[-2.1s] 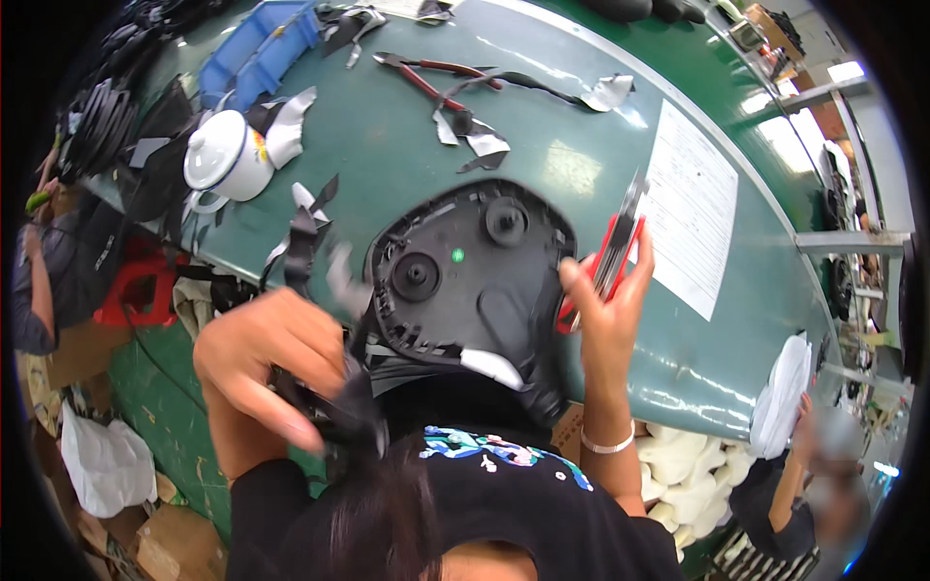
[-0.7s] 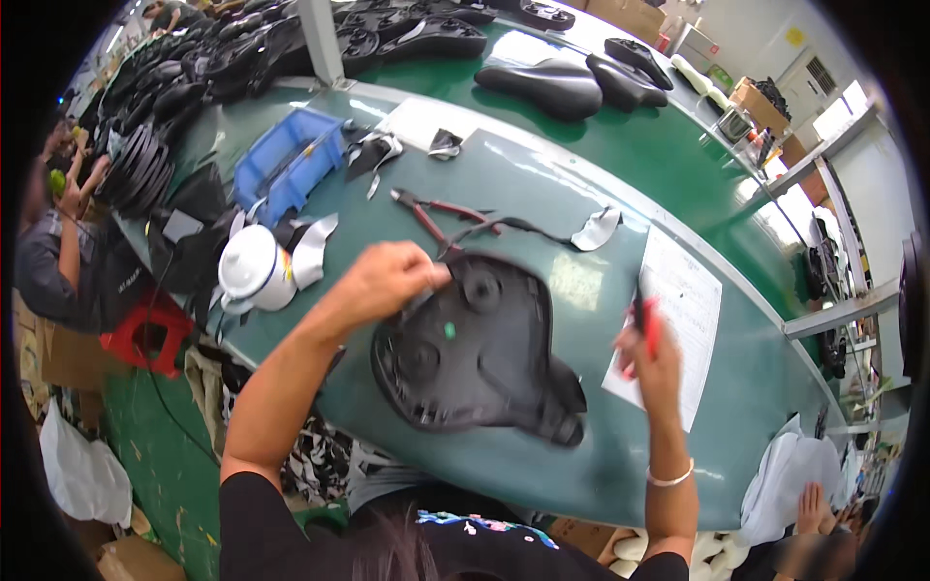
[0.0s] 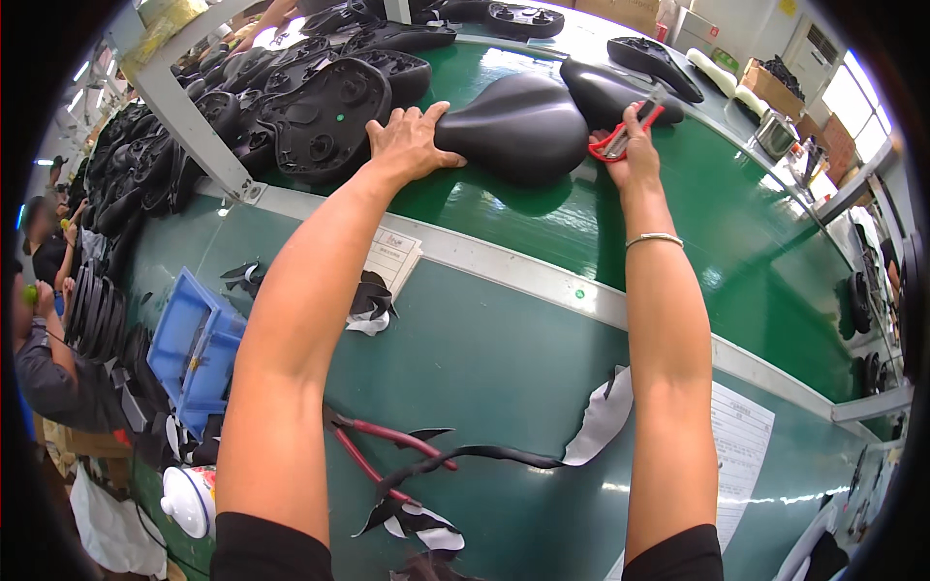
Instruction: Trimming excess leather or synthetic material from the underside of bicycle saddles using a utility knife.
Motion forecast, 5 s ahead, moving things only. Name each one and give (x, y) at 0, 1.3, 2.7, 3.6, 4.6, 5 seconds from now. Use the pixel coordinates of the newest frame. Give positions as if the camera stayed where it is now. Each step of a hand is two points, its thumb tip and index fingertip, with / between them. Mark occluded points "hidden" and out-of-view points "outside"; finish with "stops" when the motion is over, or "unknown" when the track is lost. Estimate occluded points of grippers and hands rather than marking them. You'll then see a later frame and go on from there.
red utility knife: (628, 128) (678, 190) outside outside outside outside
black bicycle saddle: (516, 128) (449, 372) outside outside outside outside
black bicycle saddle: (615, 93) (591, 162) (665, 491) stops
left hand: (459, 165)/(438, 109) (475, 478)/(485, 405) outside/(397, 567) outside/(289, 557) outside outside
right hand: (624, 110)/(627, 108) (672, 180)/(673, 160) outside outside outside outside

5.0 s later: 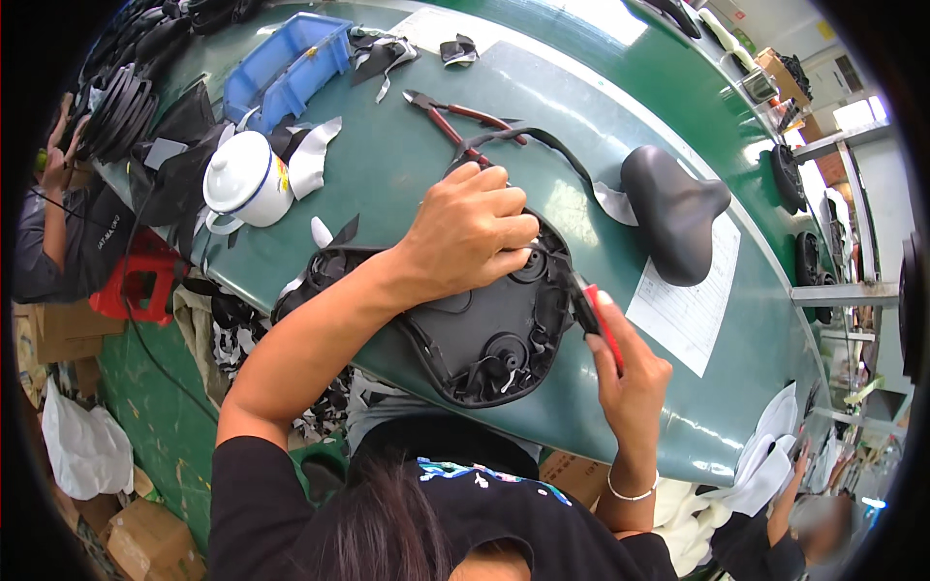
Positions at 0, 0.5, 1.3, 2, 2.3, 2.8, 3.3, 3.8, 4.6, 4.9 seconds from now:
red utility knife: (597, 321) (590, 293) (627, 359) (628, 423) (714, 337) (778, 251) (773, 248) (636, 327) (630, 381) (602, 280)
black bicycle saddle: (472, 320) (482, 291) (527, 370) (547, 369) (545, 146) outside outside hidden hidden hidden
black bicycle saddle: (788, 177) (788, 177) (788, 177) (788, 177) (788, 177) (788, 177) (830, 164) (489, 284) (473, 316) (452, 319)
black leather strip: (549, 254) (517, 204) (549, 289) (569, 234) hidden hidden hidden hidden hidden hidden
left hand: (519, 244)/(504, 237) (471, 145)/(499, 168) (522, 289)/(510, 264) (571, 236)/(542, 200) (462, 130)/(466, 155) (550, 288)/(564, 267) (565, 259)/(569, 245) (503, 184)/(502, 181) (438, 218)/(435, 212) (367, 254)/(337, 227)
right hand: (590, 336)/(598, 291) (605, 337)/(600, 287) (650, 393)/(639, 345) (596, 438)/(617, 408) (692, 339)/(703, 329) (781, 236)/(780, 239) (775, 239)/(774, 238) (621, 352)/(642, 307) (593, 391)/(639, 349) (570, 310)/(599, 248)

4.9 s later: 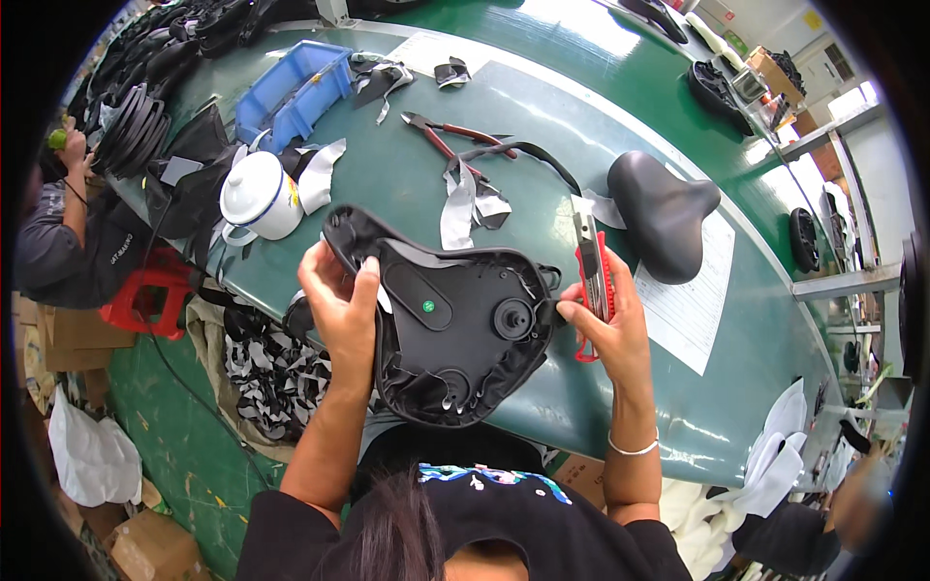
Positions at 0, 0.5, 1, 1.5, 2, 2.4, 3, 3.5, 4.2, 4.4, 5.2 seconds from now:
red utility knife: (590, 279) (623, 288) (562, 346) (578, 288) (569, 295) (609, 353) (572, 358) (597, 281) (693, 77) (630, 36) (647, 260)
black bicycle saddle: (450, 322) (463, 338) (471, 329) (490, 302) (486, 353) (515, 357) (504, 299) (487, 304) (459, 0) stops
black bicycle saddle: (719, 96) (719, 96) (719, 96) (719, 96) (719, 96) (719, 96) (719, 96) (719, 96) (719, 96) (719, 96) (623, 123)
black and white leather strip: hidden (545, 246) (523, 169) (529, 224) (455, 267) (328, 203) hidden hidden hidden hidden hidden
left hand: (369, 260)/(342, 237) (544, 280)/(516, 280) (508, 204)/(514, 240) (526, 228)/(506, 224) (357, 221)/(403, 281) (353, 231)/(354, 206) (505, 336)/(468, 271) (475, 348)/(437, 285) (584, 216)/(577, 213) (575, 217)/(572, 216) (529, 151)/(534, 169)
right hand: (560, 309)/(586, 250) (601, 321)/(627, 269) (568, 376)/(576, 325) (590, 322)/(585, 271) (609, 328)/(574, 288) (628, 390)/(618, 340) (561, 389)/(591, 345) (579, 308)/(606, 264) (678, 75)/(681, 72) (616, 31)/(621, 32) (627, 282)/(632, 251)

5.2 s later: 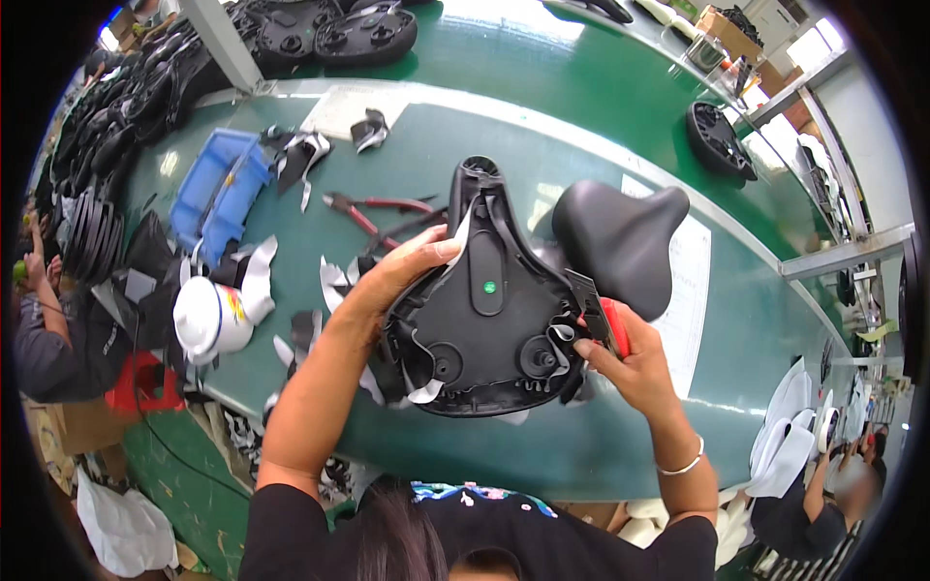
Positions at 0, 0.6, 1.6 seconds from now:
red utility knife: (602, 320) (543, 404) (570, 402)
black bicycle saddle: (482, 312) (418, 435) (396, 464)
left hand: (447, 235)/(466, 235) (405, 338)/(409, 293) (487, 376)/(467, 375)
right hand: (580, 350)/(585, 311) (548, 438)/(553, 396) (571, 407)/(577, 365)

